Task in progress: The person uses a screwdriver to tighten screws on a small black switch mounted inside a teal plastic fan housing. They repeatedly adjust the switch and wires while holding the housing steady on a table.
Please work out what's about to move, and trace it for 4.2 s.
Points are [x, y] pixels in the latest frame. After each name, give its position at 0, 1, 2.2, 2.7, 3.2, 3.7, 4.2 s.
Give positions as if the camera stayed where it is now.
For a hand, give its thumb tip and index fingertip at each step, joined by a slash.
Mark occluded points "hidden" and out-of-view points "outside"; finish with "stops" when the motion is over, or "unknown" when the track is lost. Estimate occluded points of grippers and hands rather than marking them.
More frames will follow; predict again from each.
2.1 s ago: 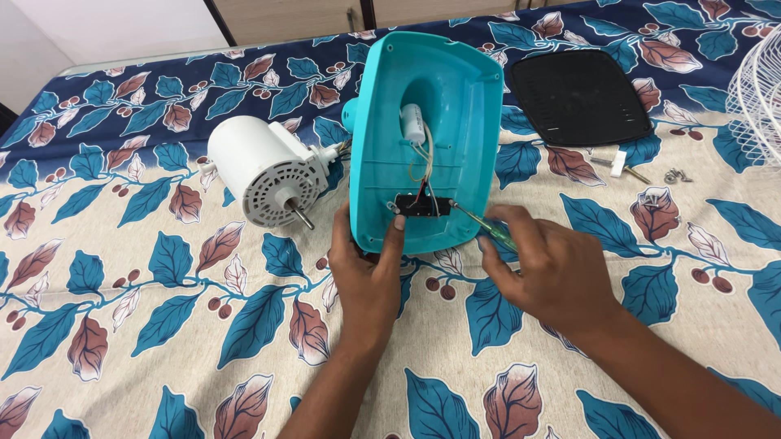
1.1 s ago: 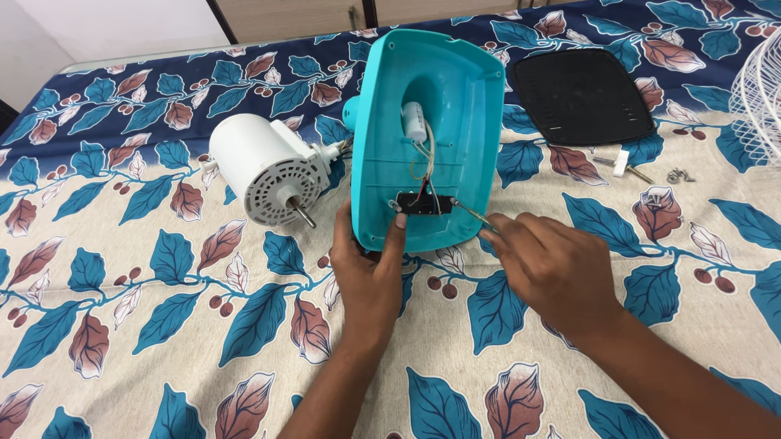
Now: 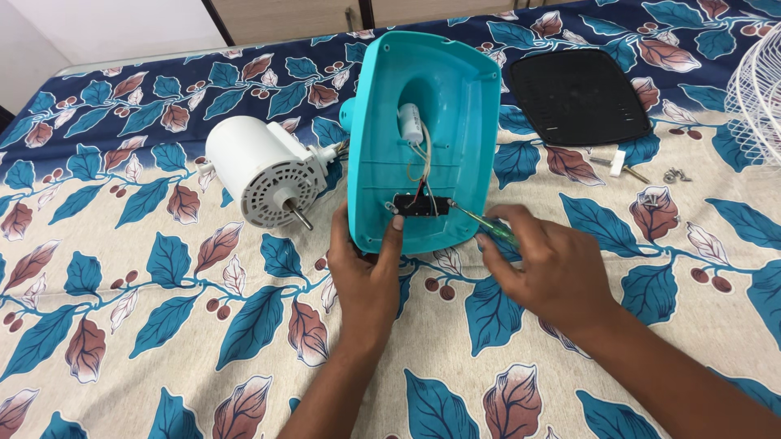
green-handled screwdriver: [489, 227] [512, 227] [494, 226] [487, 223] [491, 225] [492, 229] [487, 224]
right hand: [485, 242]/[497, 220] [502, 231]/[501, 222] [492, 238]/[501, 222] [487, 230]/[492, 220] stops

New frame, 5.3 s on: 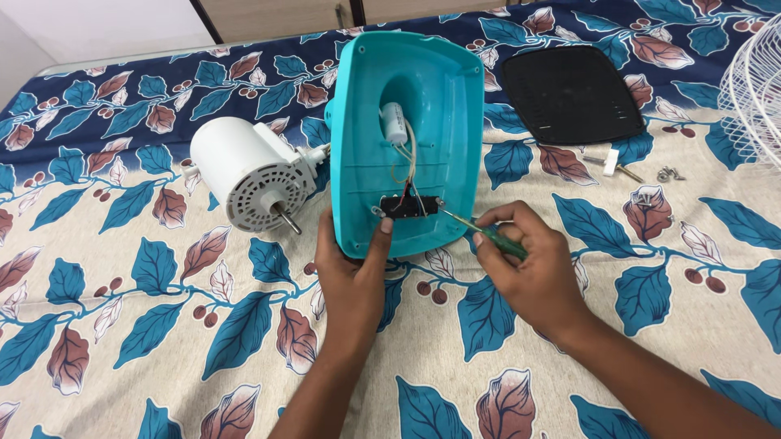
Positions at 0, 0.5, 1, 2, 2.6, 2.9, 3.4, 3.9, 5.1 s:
green-handled screwdriver: [484, 233] [490, 225] [485, 226] [477, 227] [475, 224] [479, 227] [478, 228] [471, 239] [688, 174]
left hand: [387, 222]/[363, 201] [390, 223]/[363, 203] [388, 222]/[365, 203] [388, 221]/[368, 201] [388, 222]/[378, 206] [387, 222]/[379, 206] [388, 222]/[379, 204] [388, 222]/[376, 205] [383, 220]/[368, 198]
right hand: [476, 240]/[478, 228] [484, 235]/[481, 224] [482, 233]/[477, 219] [483, 241]/[473, 217] [477, 235]/[466, 217] [480, 237]/[465, 217] [479, 234]/[468, 223] [467, 244]/[454, 234] [663, 184]/[665, 174]

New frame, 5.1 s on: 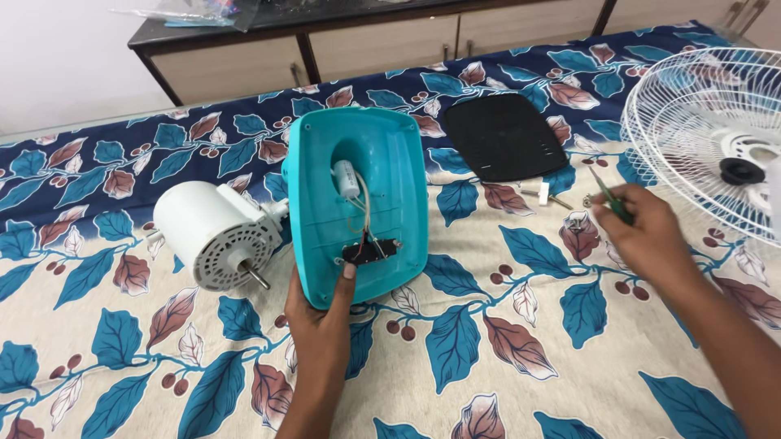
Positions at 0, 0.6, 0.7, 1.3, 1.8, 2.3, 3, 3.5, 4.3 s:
teal plastic fan housing: [359, 205] [360, 203] [363, 201] [370, 200] [370, 203] [364, 200] [365, 189] stops
green-handled screwdriver: [611, 199] [626, 226] [621, 227] [632, 231] [528, 269] [410, 272] [406, 286] stops
right hand: [593, 209]/[594, 200] [606, 244]/[602, 217] [599, 243]/[601, 222] [607, 237]/[607, 232] [493, 272]/[483, 261] [383, 264]/[375, 250] [383, 275]/[369, 258] [380, 272]/[374, 256] [383, 267]/[373, 251]

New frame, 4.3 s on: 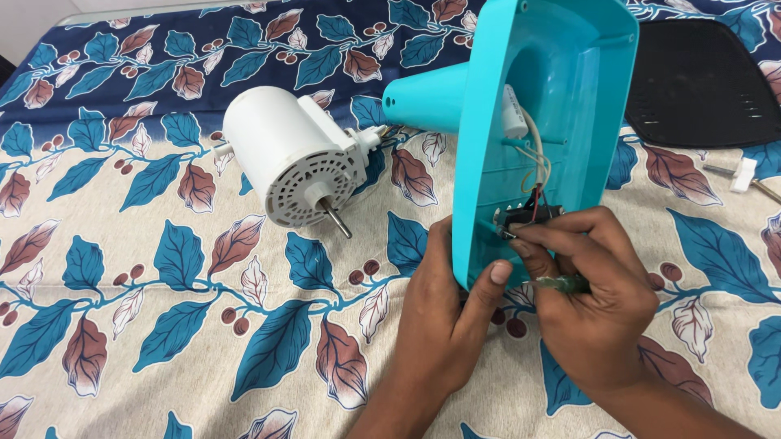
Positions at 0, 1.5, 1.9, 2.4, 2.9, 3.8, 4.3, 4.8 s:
teal plastic fan housing: [539, 134] [542, 134] [542, 134] [541, 138] [542, 139] [549, 159] [544, 150] [545, 149]
green-handled screwdriver: [558, 283] [553, 280] [551, 279] [548, 279] [562, 286] [640, 295] [601, 265] [583, 264]
right hand: [528, 248]/[525, 227] [511, 252]/[521, 232] [511, 250]/[520, 228] [509, 252]/[517, 225] [512, 252]/[532, 218] [633, 309]/[640, 289] [611, 287]/[611, 259] [603, 291]/[599, 261]

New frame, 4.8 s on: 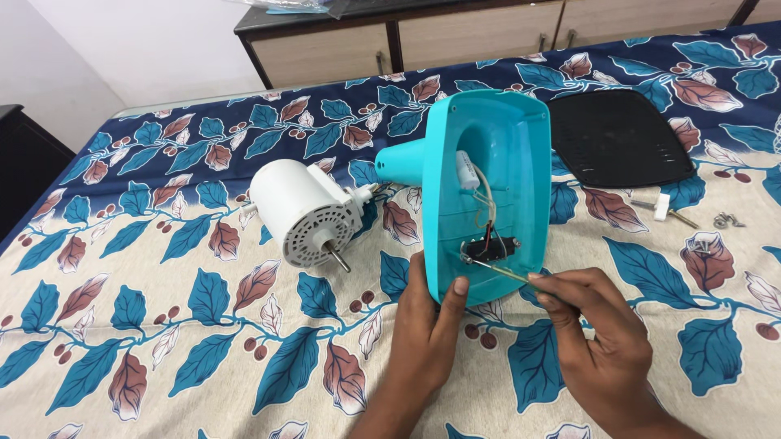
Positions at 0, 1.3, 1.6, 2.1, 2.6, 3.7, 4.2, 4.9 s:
green-handled screwdriver: [525, 279] [514, 284] [513, 282] [513, 275] [513, 265] stops
right hand: [543, 300]/[535, 276] [534, 304]/[525, 280] [525, 308]/[521, 276] [518, 304]/[516, 264] [521, 295]/[533, 259] [523, 289]/[531, 245] [513, 296]/[529, 258] [522, 294]/[539, 264]

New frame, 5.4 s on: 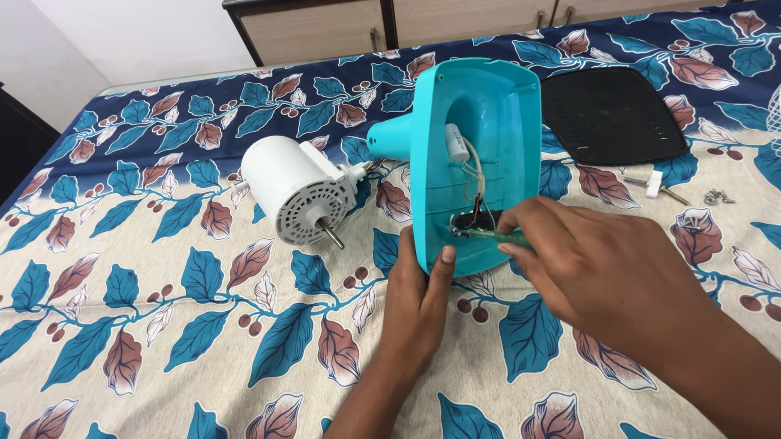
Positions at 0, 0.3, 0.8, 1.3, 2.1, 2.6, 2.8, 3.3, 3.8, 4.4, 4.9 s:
green-handled screwdriver: [504, 238] [502, 235] [502, 237] [498, 239] [500, 240] [492, 237] [492, 243] [485, 241] [491, 246] [504, 245] [505, 236]
left hand: [447, 245]/[436, 232] [448, 246]/[436, 230] [446, 246]/[435, 231] [446, 246]/[435, 232] [444, 248]/[435, 234] [459, 266]/[433, 232] [460, 265]/[434, 234] [456, 267]/[432, 231] stops
right hand: [507, 262]/[522, 233] [500, 258]/[521, 224] [504, 266]/[520, 225] [490, 261]/[517, 238] [509, 263]/[512, 232] [508, 268]/[502, 231] [499, 268]/[510, 242] [491, 269]/[499, 237] [486, 265]/[502, 249] [487, 251]/[497, 243] [503, 224]/[501, 248]

